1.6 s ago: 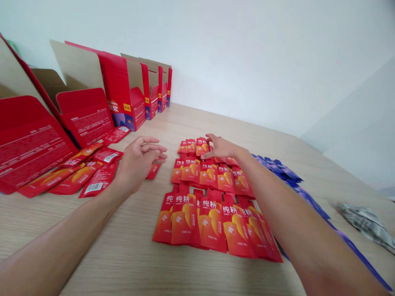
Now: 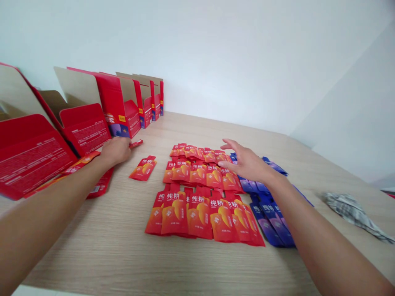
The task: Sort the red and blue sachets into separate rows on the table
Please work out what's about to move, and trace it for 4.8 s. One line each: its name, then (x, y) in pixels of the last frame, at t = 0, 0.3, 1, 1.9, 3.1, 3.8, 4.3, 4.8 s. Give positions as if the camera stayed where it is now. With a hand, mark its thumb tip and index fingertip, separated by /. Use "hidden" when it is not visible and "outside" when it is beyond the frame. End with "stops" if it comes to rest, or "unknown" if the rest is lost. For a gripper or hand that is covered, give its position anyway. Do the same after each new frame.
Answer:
red sachet: (133, 145) (151, 140) (181, 164) (196, 163) (204, 153) stops
red sachet: (144, 168) (144, 168) (144, 168) (144, 168) (149, 164) (158, 147) (174, 165) (177, 169)
left hand: (132, 151)/(131, 148) (143, 141)/(147, 136) (187, 165)/(183, 167) (185, 171)/(181, 164) (154, 169)/(149, 158) (157, 153)/(157, 144) (174, 165)/(171, 159) (180, 169)/(169, 164)
right hand: (219, 162)/(220, 140) (208, 158)/(208, 141) (187, 160)/(192, 164) (196, 179)/(196, 141) (205, 163)/(207, 144) (180, 149)/(183, 158) (175, 156)/(179, 153) (176, 194)/(176, 145)

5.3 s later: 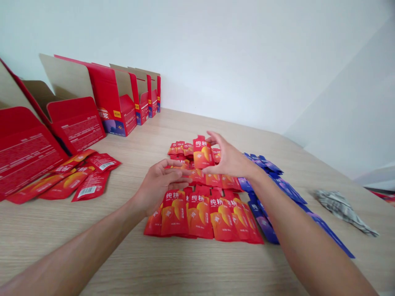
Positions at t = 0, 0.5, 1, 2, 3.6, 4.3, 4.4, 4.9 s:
red sachet: (202, 154) (217, 152) stops
red sachet: (104, 162) (104, 162) (104, 162) hidden (191, 171) stops
red sachet: (92, 185) (92, 185) (92, 185) (92, 185) (92, 185) (96, 186) (102, 181) (153, 173)
left hand: (187, 172)/(180, 166) (189, 176)/(185, 173) (189, 179)/(187, 175) (120, 162)/(124, 156) (170, 164)/(161, 153) (117, 177)/(111, 172) (116, 178)/(116, 174) (156, 155)/(153, 151)
right hand: (202, 170)/(205, 131) (217, 162)/(219, 141) (214, 162)/(216, 144) (204, 162)/(205, 136) (189, 184)/(194, 153) (193, 184)/(199, 153) (195, 184)/(200, 153) (180, 201)/(187, 154)

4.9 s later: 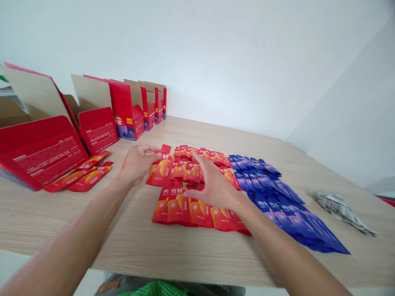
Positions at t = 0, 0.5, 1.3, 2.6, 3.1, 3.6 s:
red sachet: (160, 169) (178, 180) (210, 174) (207, 174) (207, 174) hidden
red sachet: (94, 160) (94, 160) (94, 160) (108, 157) (128, 153) (188, 169)
left hand: (164, 155)/(161, 151) (183, 166)/(177, 162) (183, 168)/(179, 163) (124, 163)/(109, 159) (132, 156)/(130, 156) (183, 165)/(184, 163)
right hand: (183, 193)/(190, 153) (176, 200)/(181, 158) (210, 188)/(211, 161) (208, 184)/(210, 159) (209, 184)/(211, 159) (186, 171)/(188, 169)

